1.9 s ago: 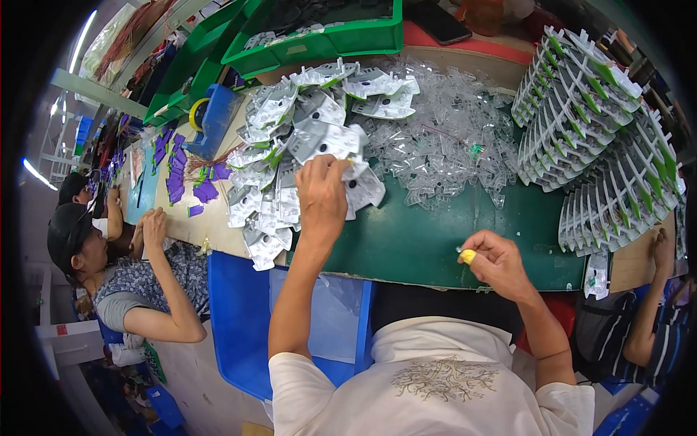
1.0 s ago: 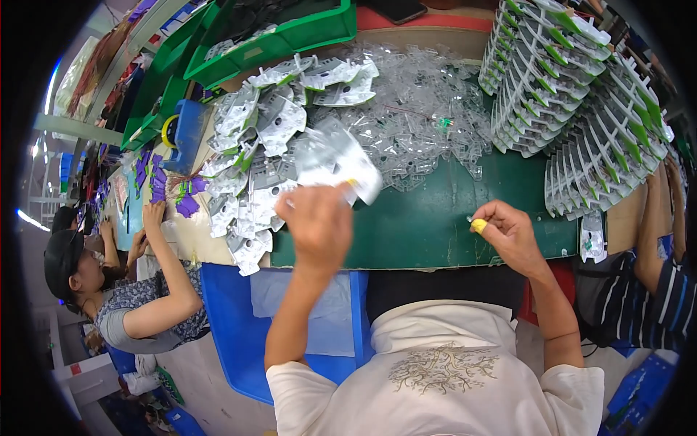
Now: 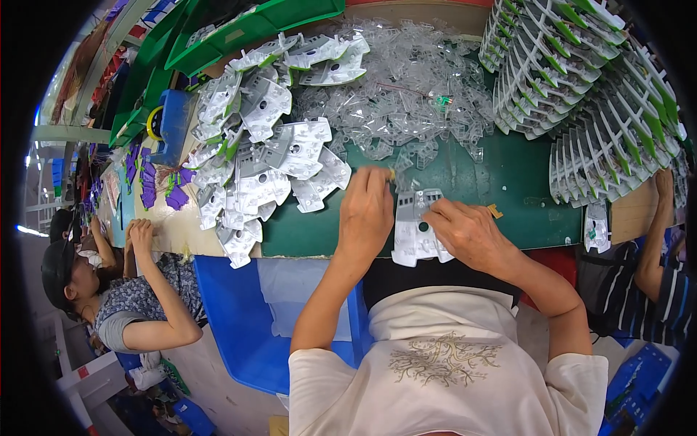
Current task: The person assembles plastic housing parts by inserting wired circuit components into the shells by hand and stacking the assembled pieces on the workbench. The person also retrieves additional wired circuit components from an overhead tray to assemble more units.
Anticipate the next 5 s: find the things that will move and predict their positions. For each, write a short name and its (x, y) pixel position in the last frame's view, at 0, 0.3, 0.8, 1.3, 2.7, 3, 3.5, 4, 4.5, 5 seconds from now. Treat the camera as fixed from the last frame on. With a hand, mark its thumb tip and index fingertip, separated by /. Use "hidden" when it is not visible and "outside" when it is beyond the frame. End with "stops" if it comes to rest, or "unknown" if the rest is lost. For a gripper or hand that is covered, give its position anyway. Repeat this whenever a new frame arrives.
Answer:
white and grey plastic housing shell: (420, 226) (434, 236) (438, 237) (440, 237) (442, 240) (443, 240) (444, 241) (448, 240) (586, 247) (596, 226)
small circuit board with red wires: (493, 211) hidden hidden hidden hidden hidden (444, 249) (437, 252) (577, 255) hidden
clear plastic insert: (399, 168) (376, 188) (426, 217) (433, 219) (438, 214) (438, 213) (439, 215) (443, 214) hidden hidden
left hand: (380, 186)/(383, 177) (386, 207)/(378, 192) (414, 240)/(423, 226) (425, 238)/(430, 224) (430, 233)/(444, 195) (429, 233)/(444, 195) (429, 232)/(443, 193) (427, 228)/(444, 192) (419, 223)/(424, 199) (430, 228)/(434, 207)
right hand: (444, 230)/(432, 219) (458, 239)/(444, 227) (457, 234)/(445, 224) (457, 230)/(455, 221) (476, 270)/(476, 267) (475, 267)/(472, 263) (470, 257)/(467, 252) (486, 247)/(488, 234) (594, 275)/(599, 270) (611, 253)/(615, 248)

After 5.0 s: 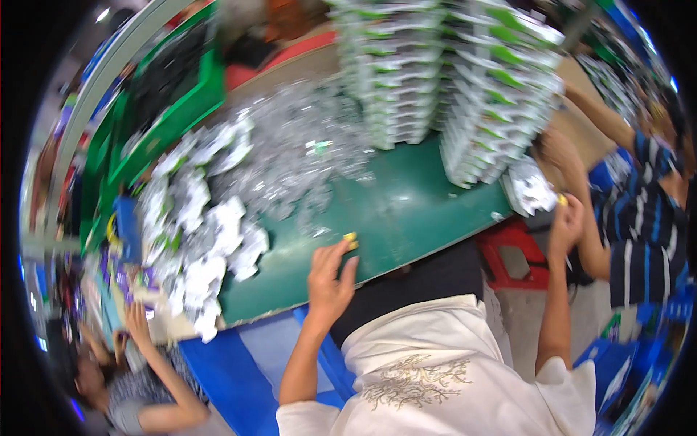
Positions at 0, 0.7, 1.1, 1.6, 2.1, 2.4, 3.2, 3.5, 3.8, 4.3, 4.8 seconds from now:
white and grey plastic housing shell: (223, 227) (223, 227) (223, 227) (223, 227) (223, 227) (223, 227) (303, 249) (345, 263) (349, 270) (359, 267) (361, 268)
small circuit board with red wires: (318, 147) (289, 152) (335, 230) (352, 236) (343, 247) (332, 263) (375, 227) (351, 263) (401, 224) hidden hidden
clear plastic insert: hidden hidden hidden hidden hidden hidden hidden (317, 226) (317, 230) (314, 249) (328, 247)
left hand: (353, 260)/(348, 242) (358, 262)/(355, 248) (316, 249)/(310, 230) (338, 253)/(336, 241) (344, 256)/(334, 246) (326, 268)/(333, 257) (317, 283)/(314, 273) (375, 299)/(364, 288) (326, 239)/(308, 231) (315, 263)/(309, 244) (322, 271)/(326, 250)
right hand: (558, 204)/(561, 197) (288, 151)/(287, 146) (354, 217)/(347, 212) (379, 229)/(373, 224) (357, 249)/(351, 243) (342, 267)/(336, 264) (385, 233)/(378, 228) (365, 260)/(362, 254) (373, 265)/(362, 258) (387, 263)/(368, 255) (388, 262)/(371, 256)

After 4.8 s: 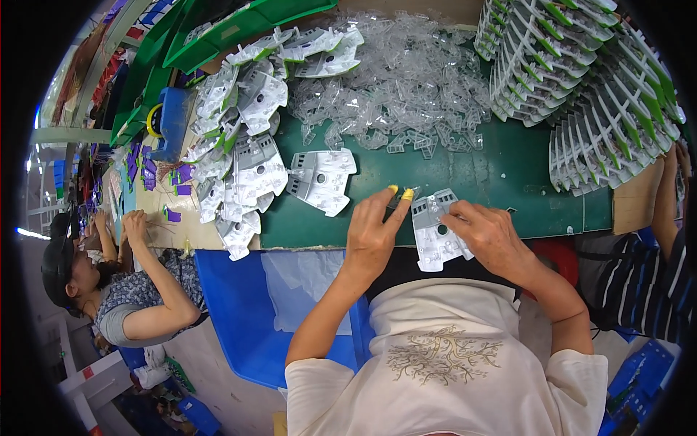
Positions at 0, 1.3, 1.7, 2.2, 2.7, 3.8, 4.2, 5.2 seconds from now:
white and grey plastic housing shell: (440, 229) (444, 228) (445, 229) (446, 230) (582, 242) hidden hidden hidden
small circuit board with red wires: hidden hidden (460, 261) (439, 240) (570, 250) hidden hidden hidden
small circuit board with red wires: hidden hidden hidden hidden hidden hidden (418, 110) (435, 112)
clear plastic insert: (408, 194) (440, 204) (441, 205) (440, 206) hidden hidden hidden hidden
left hand: (391, 217)/(405, 196) (432, 224)/(438, 193) (431, 226)/(449, 185) (425, 224)/(439, 186) (423, 210)/(430, 189) (444, 216)/(450, 203) (447, 223)/(455, 211) (444, 227)/(455, 215)
right hand: (464, 231)/(450, 219) (462, 242)/(461, 219) (485, 241)/(469, 231) (482, 243)/(482, 234) (599, 265)/(605, 260) (416, 125)/(405, 111) (415, 107)/(410, 101) (434, 106)/(438, 103)

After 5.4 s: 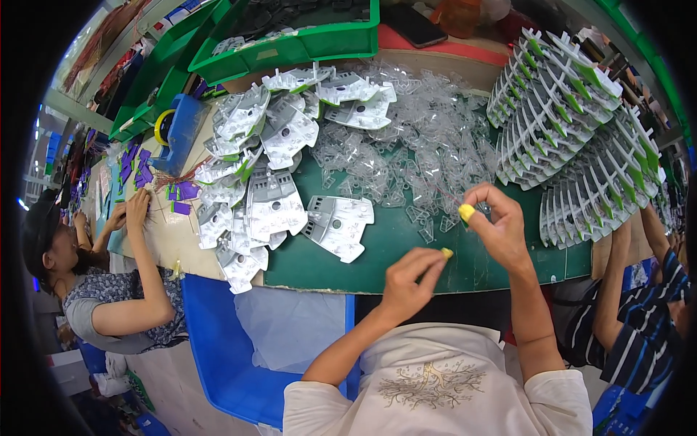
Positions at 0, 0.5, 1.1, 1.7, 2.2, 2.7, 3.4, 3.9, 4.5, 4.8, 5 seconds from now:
white and grey plastic housing shell: (338, 225) (338, 225) (338, 225) (338, 225) (338, 225) (324, 207) (401, 264) (404, 270) stops
small circuit board with red wires: (462, 216) (444, 248) (426, 250) (423, 264) (434, 273) (453, 258) hidden hidden hidden hidden hidden
clear plastic insert: hidden hidden hidden hidden hidden hidden hidden (376, 220) (401, 255) stops
left hand: (437, 265)/(441, 256) (398, 234)/(402, 220) (416, 259)/(414, 239) (423, 268)/(418, 248) (411, 274)/(398, 248) (335, 240)/(329, 216) (406, 292)/(400, 274) (377, 240)/(375, 222) (388, 272)/(397, 261) (393, 271)/(392, 250) (395, 272)/(406, 245)
right hand: (464, 213)/(467, 210) (481, 268)/(484, 262) (434, 261)/(431, 252) (433, 271)/(430, 263) (445, 274)/(441, 270) (459, 265)/(457, 260) (418, 269)/(416, 263) (427, 271)/(412, 262) (419, 262)/(418, 257) (425, 280)/(426, 264) (425, 286)/(425, 266)

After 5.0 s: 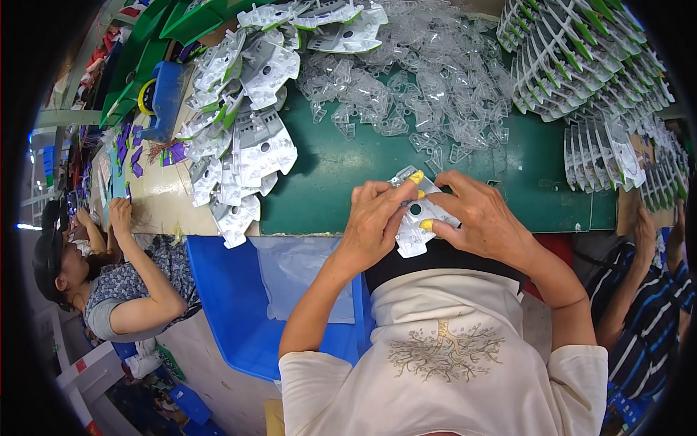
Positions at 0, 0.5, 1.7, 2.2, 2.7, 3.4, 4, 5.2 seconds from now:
white and grey plastic housing shell: (418, 210) (420, 210) (615, 141) (640, 146) stops
small circuit board with red wires: hidden (414, 220) (618, 145) hidden hidden hidden hidden hidden
left hand: (402, 210)/(413, 179) (399, 214)/(419, 180) (394, 195)/(397, 182) (401, 194)/(404, 187) (390, 199)/(391, 196) (391, 202)/(391, 196) (395, 199)/(394, 193) (408, 192)/(409, 185)
right hand: (437, 227)/(436, 203) (447, 231)/(436, 223) (641, 167)/(644, 157) unknown

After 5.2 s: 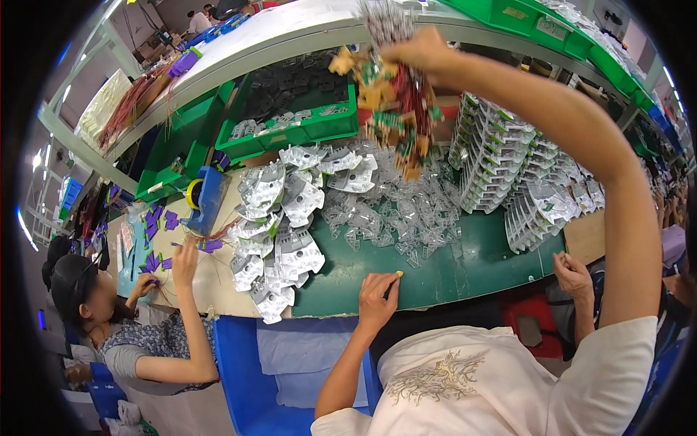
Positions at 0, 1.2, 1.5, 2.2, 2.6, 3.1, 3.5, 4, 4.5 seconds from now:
green plastic tray: (521, 15) (521, 15) (521, 15) (521, 15) (521, 15) (521, 15) (511, 1) outside outside
bundle of red-wired circuit boards: (396, 93) (401, 153) stops
small circuit board with red wires: hidden hidden outside (482, 7) (483, 18) (520, 1) (529, 20) (539, 25) (548, 30)
left hand: (397, 282)/(398, 276) (390, 290)/(389, 284) (388, 291)/(387, 283) (388, 299)/(386, 289) (384, 301)/(381, 294) (407, 260)/(413, 253) (490, 16)/outside (471, 27)/(485, 10) (474, 31)/(488, 13)
right hand: (426, 111)/(434, 106) outside (486, 2)/(477, 2) outside (430, 0)/(431, 0) outside outside/(522, 3) outside outside

